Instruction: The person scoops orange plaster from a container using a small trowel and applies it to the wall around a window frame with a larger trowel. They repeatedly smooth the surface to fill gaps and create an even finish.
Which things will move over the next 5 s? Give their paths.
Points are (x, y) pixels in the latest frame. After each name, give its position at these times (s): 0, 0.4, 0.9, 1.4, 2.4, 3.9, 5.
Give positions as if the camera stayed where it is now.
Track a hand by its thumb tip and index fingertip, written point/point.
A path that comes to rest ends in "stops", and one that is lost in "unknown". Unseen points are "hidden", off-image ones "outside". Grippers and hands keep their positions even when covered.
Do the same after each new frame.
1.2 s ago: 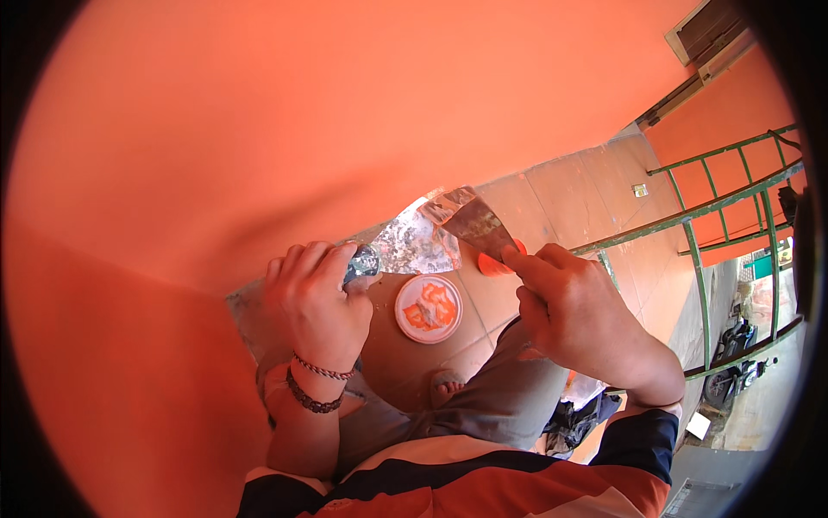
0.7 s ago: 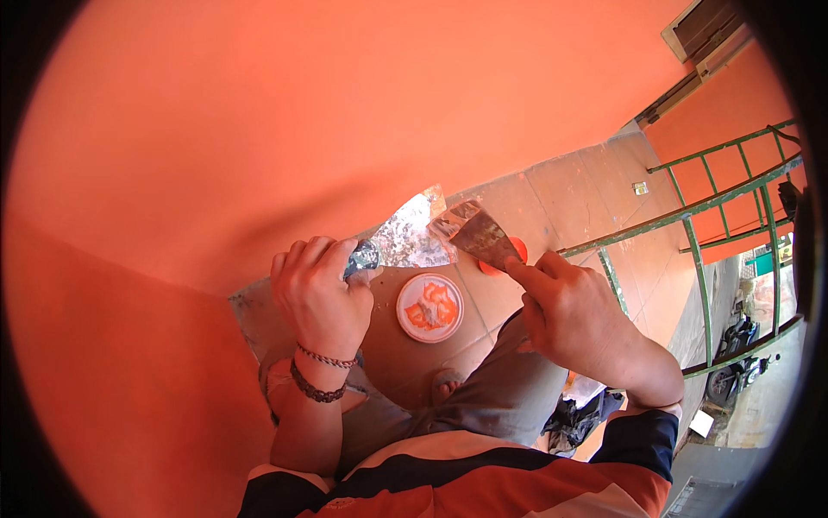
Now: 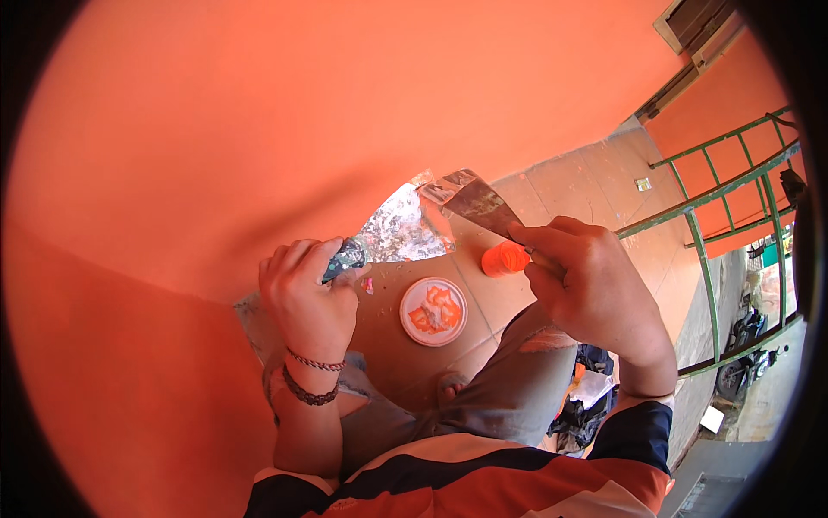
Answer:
wide plaster-stained scraper with dark green handle: (386, 236) (375, 229) (380, 223) (380, 222) (357, 219) (347, 221) (398, 278)
narrow putty knife with pale handle: (499, 219) (493, 247) (494, 224) (493, 215) (488, 240) (506, 240) hidden
left hand: (354, 265)/(340, 243) (349, 264)/(335, 241) (352, 263)/(333, 242) (353, 264)/(335, 241) (342, 261)/(315, 245) (332, 260)/(307, 248) (355, 279)/(331, 264)
right hand: (543, 267)/(518, 234) (535, 292)/(511, 256) (535, 288)/(518, 244) (535, 275)/(516, 235) (537, 299)/(521, 257) (556, 291)/(533, 258) unknown

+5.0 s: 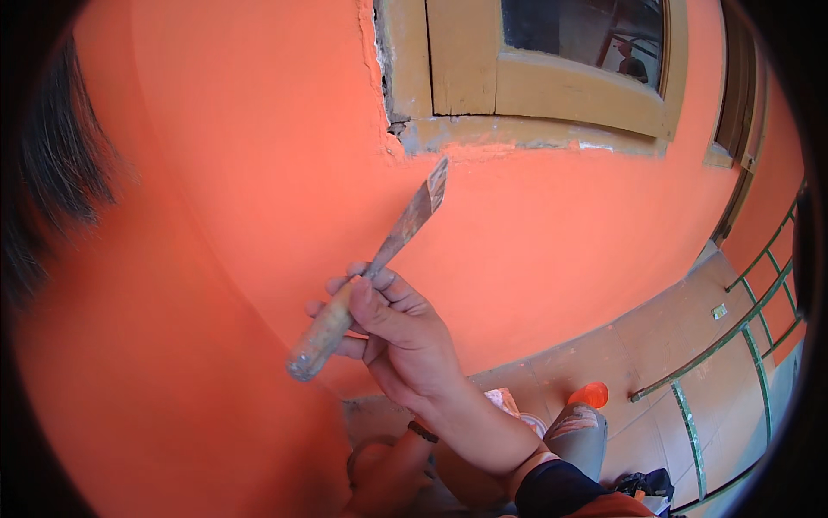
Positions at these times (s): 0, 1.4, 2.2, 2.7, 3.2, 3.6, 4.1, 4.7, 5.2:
wide plaster-stained scraper with dark green handle: (498, 400) (486, 414) (491, 414) (493, 410) (462, 393) (483, 371) (502, 367) (503, 370) (506, 364)
narrow putty knife with pale handle: (384, 256) (291, 195) (325, 212) (300, 224) (523, 373) (551, 380) (562, 385) (586, 380) (597, 376)
left hand: (469, 396)/(454, 384) (459, 402)/(444, 392) (456, 406)/(441, 397) (457, 406)/(442, 398) (447, 409)/(434, 399) (456, 391)/(448, 376) (476, 386)/(468, 369) (484, 386)/(472, 369) (482, 381)/(473, 364)
right hand: (367, 278)/(344, 271) (243, 179)/(244, 196) (278, 203)/(279, 212) (250, 216)/(248, 233) (550, 364)/(482, 364) (562, 398)/(550, 374) (558, 407)/(570, 376) (595, 385)/(583, 382) (604, 381)/(601, 371)

